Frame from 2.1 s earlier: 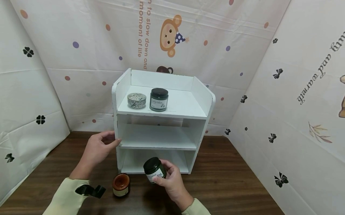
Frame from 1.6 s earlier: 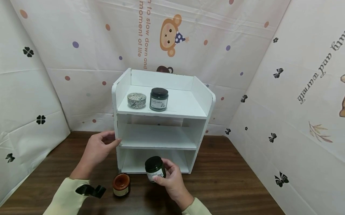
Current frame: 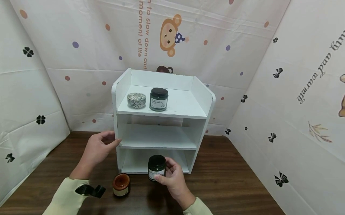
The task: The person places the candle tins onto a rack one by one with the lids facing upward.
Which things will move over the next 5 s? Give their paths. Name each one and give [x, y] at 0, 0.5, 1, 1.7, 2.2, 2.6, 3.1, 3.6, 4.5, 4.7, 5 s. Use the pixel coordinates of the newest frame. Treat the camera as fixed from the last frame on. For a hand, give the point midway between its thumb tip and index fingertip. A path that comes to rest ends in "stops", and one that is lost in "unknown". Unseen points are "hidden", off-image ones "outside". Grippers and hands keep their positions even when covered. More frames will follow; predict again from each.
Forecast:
dark green candle jar with black lid and white label: [157, 168] [157, 168] [156, 169] [157, 168] [159, 167] [160, 167] [163, 164] [165, 160] [169, 152] [169, 151] [171, 149]
right hand: [156, 170] [156, 169] [156, 169] [156, 170] [159, 169] [160, 168] [163, 165] [166, 162] [169, 153] [170, 152] [171, 150]

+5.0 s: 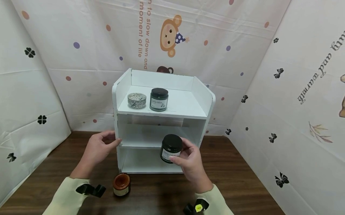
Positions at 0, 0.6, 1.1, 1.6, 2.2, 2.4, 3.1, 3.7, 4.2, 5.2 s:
dark green candle jar with black lid and white label: [171, 149] [174, 143] [176, 137] [178, 131] [177, 124] [177, 122] [180, 114] [181, 108] [180, 103] [178, 99]
right hand: [171, 150] [174, 144] [177, 137] [178, 131] [178, 123] [178, 121] [181, 113] [182, 107] [182, 101] [179, 97]

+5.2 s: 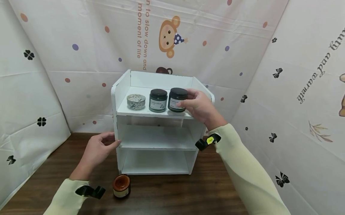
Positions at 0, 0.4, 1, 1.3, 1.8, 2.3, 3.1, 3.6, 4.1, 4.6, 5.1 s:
right hand: [178, 98] [177, 100] [178, 100] [178, 101] [178, 101] [178, 100] [181, 100] [188, 103] [189, 112] [187, 124] [178, 142]

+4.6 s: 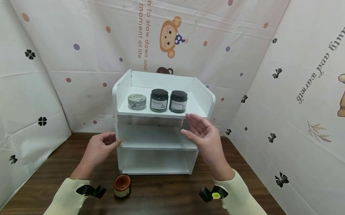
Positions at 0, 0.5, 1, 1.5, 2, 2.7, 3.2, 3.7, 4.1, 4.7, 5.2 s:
right hand: [188, 124] [178, 141] [167, 159] [161, 171] [155, 177] [146, 182] [140, 183] [134, 184] [130, 185] [124, 184] [122, 185]

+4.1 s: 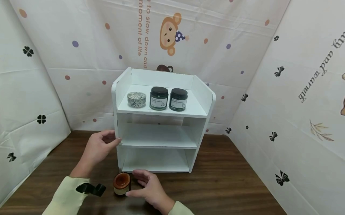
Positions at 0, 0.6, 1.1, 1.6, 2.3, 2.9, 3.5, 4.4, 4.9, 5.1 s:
right hand: [130, 183] [123, 182] [121, 183] [119, 184] stops

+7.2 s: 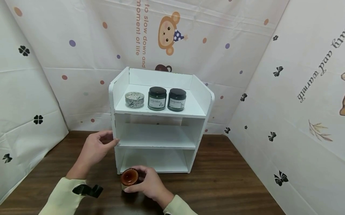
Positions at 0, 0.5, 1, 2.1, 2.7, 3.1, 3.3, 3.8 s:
amber glass candle jar with cream label: [129, 180] [131, 179] [133, 178] [137, 171] [139, 169] [141, 166] stops
right hand: [126, 181] [127, 181] [129, 179] [137, 170] [140, 168] [142, 166] stops

